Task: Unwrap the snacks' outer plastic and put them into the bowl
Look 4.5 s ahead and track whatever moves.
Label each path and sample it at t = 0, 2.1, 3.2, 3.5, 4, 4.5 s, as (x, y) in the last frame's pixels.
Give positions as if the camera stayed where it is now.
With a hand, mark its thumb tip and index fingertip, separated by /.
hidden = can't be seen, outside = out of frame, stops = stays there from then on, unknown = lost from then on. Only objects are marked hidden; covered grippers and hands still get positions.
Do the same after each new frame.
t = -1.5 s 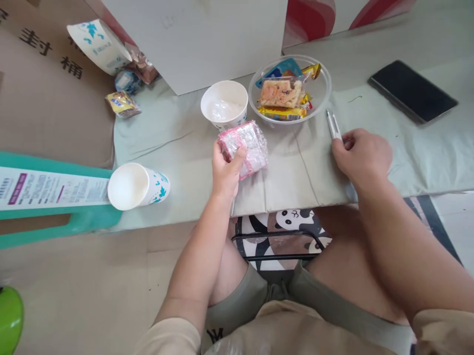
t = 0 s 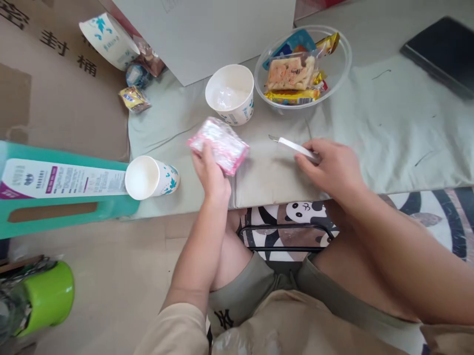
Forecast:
white utility knife: (298, 149) (314, 134) stops
pink snack packets: (220, 146) (267, 159) (267, 159) (267, 159) (267, 159) (260, 159)
clear plastic wrap: (221, 143) (247, 160) (258, 151) (260, 157) (266, 175) (264, 183)
left hand: (204, 142)/(205, 141) (203, 147)/(212, 162) (228, 184)/(231, 189) (227, 193)/(225, 203) (225, 175)/(229, 180) (235, 157)/(242, 141)
right hand: (297, 157)/(298, 157) (295, 162)/(288, 166) (292, 169)/(280, 148) (301, 172)/(292, 171) (295, 171)/(289, 160) (272, 173)/(264, 144)

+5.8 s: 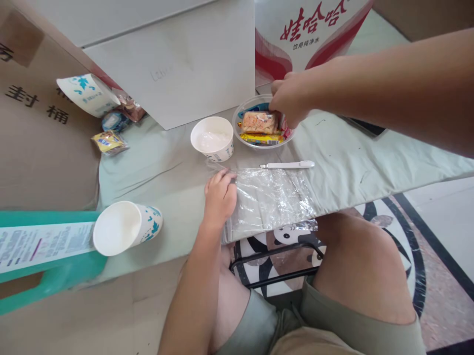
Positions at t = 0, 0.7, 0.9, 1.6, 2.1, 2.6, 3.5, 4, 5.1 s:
clear plastic wrap: (268, 199) (271, 200) (268, 203) (245, 198) (242, 202) (249, 203) (257, 192) (254, 191) (258, 192)
left hand: (229, 184)/(239, 177) (233, 183)/(241, 178) (234, 183)/(240, 179) (218, 179)/(199, 159) (214, 176)/(207, 173) (218, 180)/(211, 183) (247, 178)/(246, 178) (239, 183)/(242, 182) (249, 186)/(236, 160)

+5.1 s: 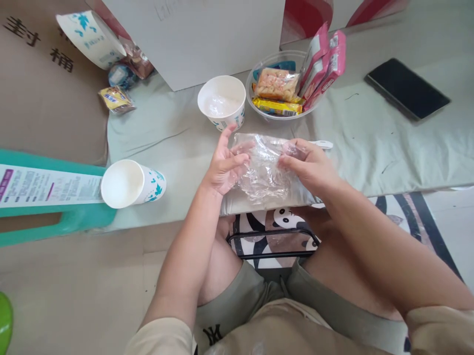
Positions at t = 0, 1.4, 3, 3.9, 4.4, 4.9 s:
clear plastic wrap: (262, 168) (265, 158) (284, 160) (220, 107) hidden hidden
left hand: (253, 158)/(244, 130) (252, 158)/(242, 150) (283, 167)/(268, 149) (216, 84)/(221, 86) (144, 114)/(125, 99) (150, 118)/(128, 108)
right hand: (275, 158)/(281, 150) (282, 160)/(288, 153) (282, 167)/(291, 147) (278, 148)/(272, 142) (247, 175)/(236, 177) (242, 180)/(230, 182)

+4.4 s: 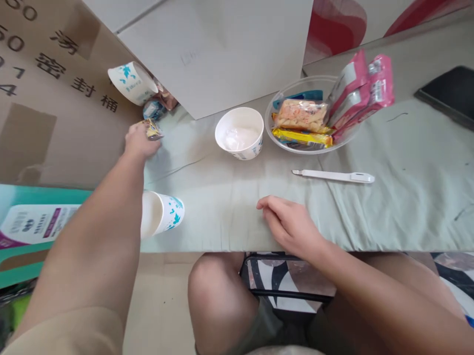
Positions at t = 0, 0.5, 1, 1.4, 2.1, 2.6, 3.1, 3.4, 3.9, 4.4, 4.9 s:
white utility knife: (335, 177) (335, 177) (323, 174) (319, 175) (307, 180) (311, 176) (294, 188) (330, 181) (354, 172) (372, 182) (372, 182)
yellow and pink snack bundle: (152, 130) (154, 132) (246, 207) (276, 201) (278, 201) (274, 183) (274, 185) (261, 181) (265, 184) (271, 196) (277, 196)
clear plastic wrap: (153, 131) (155, 132) (246, 202) (277, 199) (280, 198) (277, 180) (275, 181) (263, 177) (268, 180) (254, 187) (264, 190)
left hand: (171, 141)/(155, 129) (175, 145)/(157, 138) (238, 207)/(237, 177) (274, 194)/(264, 169) (276, 203)/(263, 177) (277, 188)/(263, 164) (274, 190)/(263, 167) (262, 185)/(245, 165) (261, 185)/(256, 180) (234, 185)/(225, 187) (243, 180)/(237, 174)
right hand: (269, 212)/(256, 211) (263, 216)/(249, 215) (324, 188)/(320, 172) (324, 185)/(321, 181) (307, 194)/(302, 194) (314, 192)/(306, 194) (302, 198)/(299, 204) (336, 190)/(331, 191) (338, 182)/(338, 165) (280, 201)/(275, 181) (293, 198)/(284, 186)

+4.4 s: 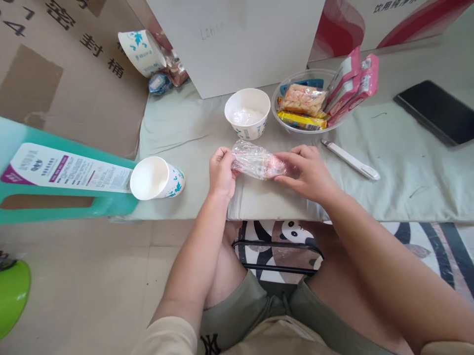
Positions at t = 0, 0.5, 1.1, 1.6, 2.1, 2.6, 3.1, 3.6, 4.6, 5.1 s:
yellow and pink snack bundle: (270, 165) (275, 164) (266, 165) (266, 165) (266, 165) (266, 165) (262, 163) (261, 177) (283, 164) (305, 92)
clear plastic wrap: (253, 161) (262, 164) (288, 157) (272, 165) (268, 179) (271, 188) (262, 188) (258, 201) (274, 195) (284, 181)
left hand: (236, 156)/(228, 157) (243, 155)/(239, 149) (242, 154)/(239, 145) (249, 166)/(254, 170) (249, 198)/(250, 202) (236, 191)/(232, 190) (256, 172)/(252, 158) (243, 145)/(243, 157) (277, 153)/(267, 163) (255, 148)/(253, 155)
right hand: (275, 174)/(273, 157) (287, 169)/(280, 158) (338, 152)/(330, 142) (299, 170)/(295, 171) (307, 192)/(308, 199) (312, 182)/(316, 190) (277, 180)/(271, 167) (268, 184)/(254, 161) (274, 176)/(270, 156) (305, 112)/(307, 59)

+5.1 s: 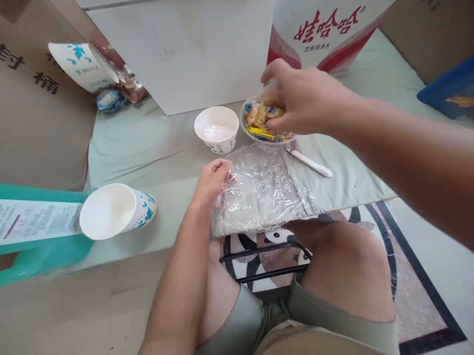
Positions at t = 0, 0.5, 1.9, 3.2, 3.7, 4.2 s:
yellow and pink snack bundle: (268, 113) (258, 131) (271, 130) stops
clear plastic wrap: (263, 190) (254, 197) (260, 207) (264, 188) (257, 188) (254, 186)
left hand: (232, 164)/(230, 170) (229, 167)/(227, 175) (228, 204)/(237, 193) (222, 199)/(225, 204) (217, 196)/(218, 205) (207, 188)/(210, 195)
right hand: (271, 129)/(265, 88) (261, 139)/(264, 130) (285, 177)/(287, 150) (330, 221)/(302, 179) (297, 191)/(294, 201) (296, 179)/(295, 169)

